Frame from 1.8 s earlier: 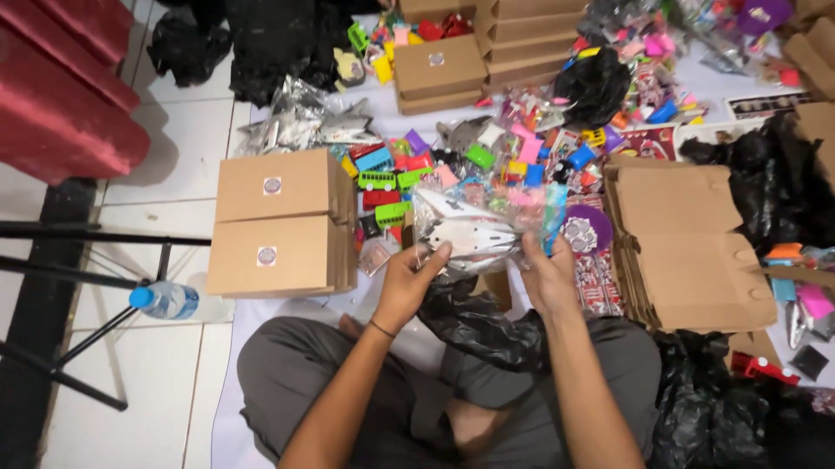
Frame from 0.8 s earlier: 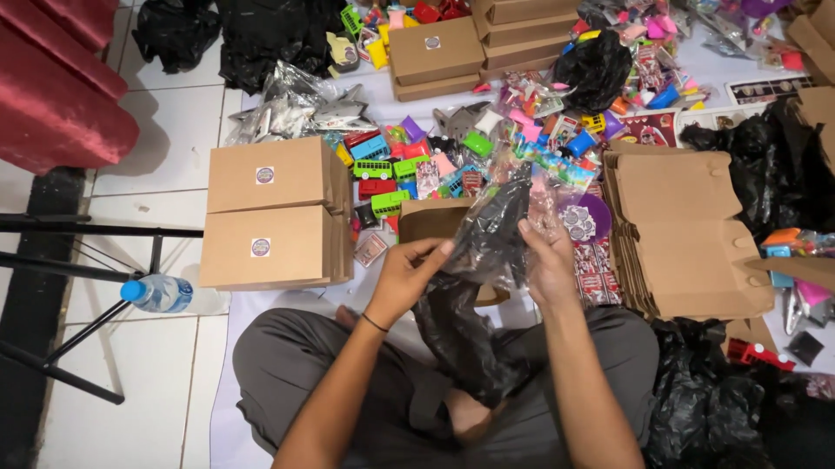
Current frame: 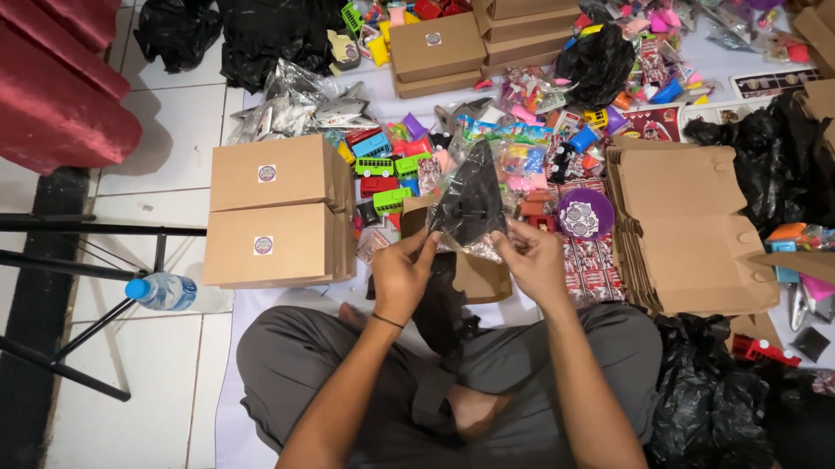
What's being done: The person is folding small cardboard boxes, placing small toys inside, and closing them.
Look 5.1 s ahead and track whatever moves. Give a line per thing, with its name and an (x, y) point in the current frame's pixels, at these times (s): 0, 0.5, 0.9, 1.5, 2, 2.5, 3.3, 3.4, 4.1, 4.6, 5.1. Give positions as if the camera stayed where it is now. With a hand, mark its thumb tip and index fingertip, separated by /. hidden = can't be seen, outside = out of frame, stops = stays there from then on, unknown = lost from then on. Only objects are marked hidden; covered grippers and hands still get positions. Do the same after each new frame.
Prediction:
toy airplane in clear packet: (478, 195) (484, 251) (471, 254) (474, 258) (473, 261) (490, 238) (505, 268) (509, 266) (497, 273) (516, 313) (557, 362)
black plastic bag: (441, 306) (453, 303) (468, 339) (467, 345) (441, 314) (448, 293) (431, 266) (442, 259) (450, 265) (448, 284) (469, 329)
left hand: (435, 238)/(430, 229) (414, 221)/(422, 218) (427, 227)/(434, 228) (439, 232)/(444, 238) (440, 233)/(443, 238) (459, 259)/(442, 216) (409, 231)/(422, 194) (408, 236)/(422, 193) (460, 256)/(459, 236) (430, 260)/(448, 249) (457, 304)/(446, 295)
right hand: (492, 239)/(498, 224) (512, 227)/(505, 219) (525, 221)/(524, 191) (517, 219)/(512, 226) (517, 219)/(509, 215) (466, 244)/(511, 194) (520, 284)/(505, 256) (525, 288)/(510, 253) (507, 298)/(503, 272) (536, 343)/(539, 327) (586, 381)/(573, 278)

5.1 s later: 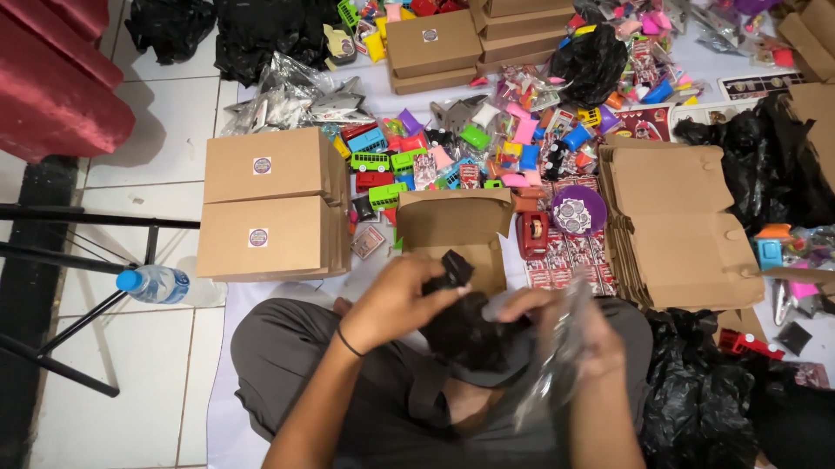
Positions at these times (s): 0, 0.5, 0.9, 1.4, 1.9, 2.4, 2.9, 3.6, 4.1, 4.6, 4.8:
toy airplane in clear packet: (555, 354) (483, 329) (489, 315) (507, 307) (506, 318) (485, 292) (482, 273) hidden hidden hidden hidden
black plastic bag: (467, 323) (431, 254) (433, 244) (452, 244) (466, 248) (486, 234) (489, 233) (515, 232) (509, 264) (511, 247) (512, 233)
left hand: (455, 298)/(444, 290) (476, 298)/(439, 314) (452, 273)/(419, 303) (460, 293)/(416, 322) (491, 330)/(450, 340) (438, 294)/(436, 272) (429, 286)/(424, 258) (471, 313)/(461, 278) (448, 258)/(422, 215) (444, 261)/(425, 243) (493, 305)/(437, 267)
right hand: (582, 373)/(571, 272) (487, 324)/(472, 280) (519, 324)/(509, 293) (510, 280)/(498, 263) (505, 267)/(505, 279) (514, 263)/(506, 268) (523, 255)/(520, 262) (534, 258)/(533, 266) (531, 273)/(535, 263) (534, 264)/(532, 271) (532, 264)/(527, 265)

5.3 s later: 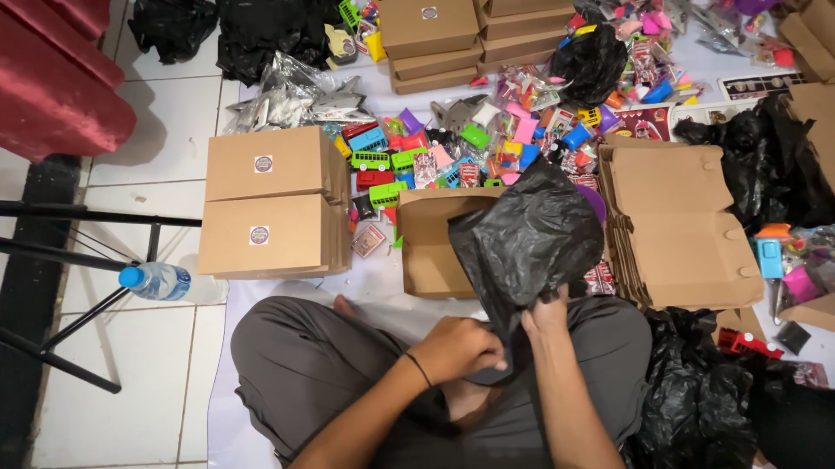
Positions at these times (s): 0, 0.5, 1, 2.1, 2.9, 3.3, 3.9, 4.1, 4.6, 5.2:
black plastic bag: (526, 245) (507, 252) (465, 237) (462, 220) (486, 265) (472, 308) (482, 255) (475, 260) (475, 264) (453, 269)
left hand: (500, 361)/(490, 360) (486, 259)/(466, 230) (462, 249)/(441, 248) (471, 246)/(458, 243) (449, 234)/(433, 208) (455, 248)/(466, 246) (438, 239)/(457, 236) (430, 234)/(454, 237) (439, 235)/(458, 249) (426, 230)/(419, 228)
right hand: (532, 265)/(526, 262) (533, 262)/(527, 258) (572, 256)/(567, 246) (575, 256)/(587, 256) (506, 271)/(503, 257) (495, 315)/(482, 291) (509, 263)/(517, 241) (514, 265)/(508, 245) (510, 261)/(515, 233) (479, 254)/(466, 255)

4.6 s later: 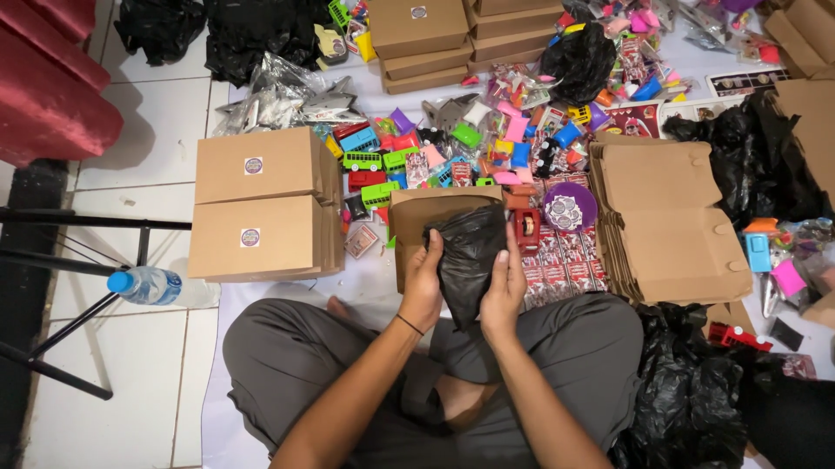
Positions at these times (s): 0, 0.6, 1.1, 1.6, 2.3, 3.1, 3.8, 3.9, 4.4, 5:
black plastic bag: (468, 258) (447, 264) (455, 259) (449, 262) (453, 265) (447, 265) stops
left hand: (433, 229)/(452, 243) (420, 224)/(413, 223) (466, 239)/(435, 229) (469, 250)/(449, 228) (476, 259)/(472, 239) (470, 268)/(468, 251) (452, 290)/(468, 244) (453, 290)/(468, 244) (453, 286)/(470, 244) (456, 288)/(465, 253)
right hand: (504, 254)/(509, 226) (473, 248)/(460, 249) (478, 245)/(467, 250) (476, 246)/(467, 248) (473, 263)/(472, 273) (468, 272)/(473, 280) (470, 274)/(475, 279) (471, 275)/(475, 280) (468, 274)/(471, 279) (465, 275)/(470, 246)

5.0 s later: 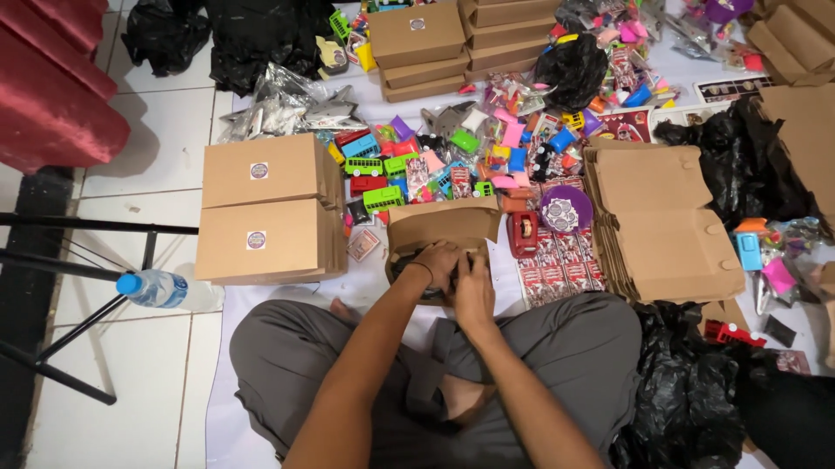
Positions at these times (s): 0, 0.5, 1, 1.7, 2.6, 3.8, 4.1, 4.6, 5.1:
small cardboard box with sticker: (441, 248) (441, 246) (438, 247) (440, 259) (437, 273) stops
left hand: (450, 295)/(459, 260) (448, 291)/(454, 265) (453, 300)/(455, 260) (453, 297)/(451, 270) (455, 305)/(451, 300) (472, 306)/(455, 309) (454, 303)/(452, 308) (440, 297)/(447, 295) (448, 322)/(446, 320)
right hand: (458, 281)/(464, 253) (460, 285)/(462, 252) (450, 291)/(460, 250) (461, 281)/(458, 254) (474, 246)/(471, 244) (481, 264)/(486, 274) (481, 266)/(485, 277) (481, 272)/(487, 276) (477, 275)/(484, 280)

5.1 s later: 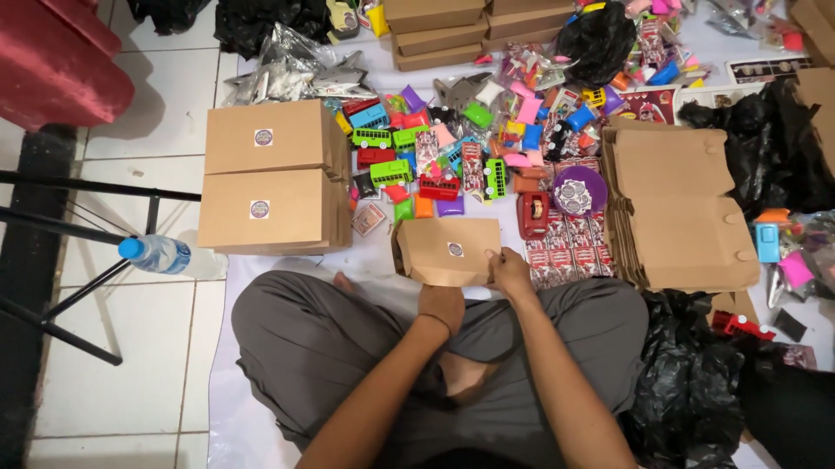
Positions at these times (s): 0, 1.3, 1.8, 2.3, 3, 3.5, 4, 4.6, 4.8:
left hand: (455, 297)/(453, 295) (408, 232)/(390, 229) (411, 227)/(401, 227) (417, 236)/(404, 249) (414, 262)/(396, 255) (418, 260)/(400, 259) (406, 251)/(399, 242) (400, 226)/(401, 225) (400, 221)/(403, 225)

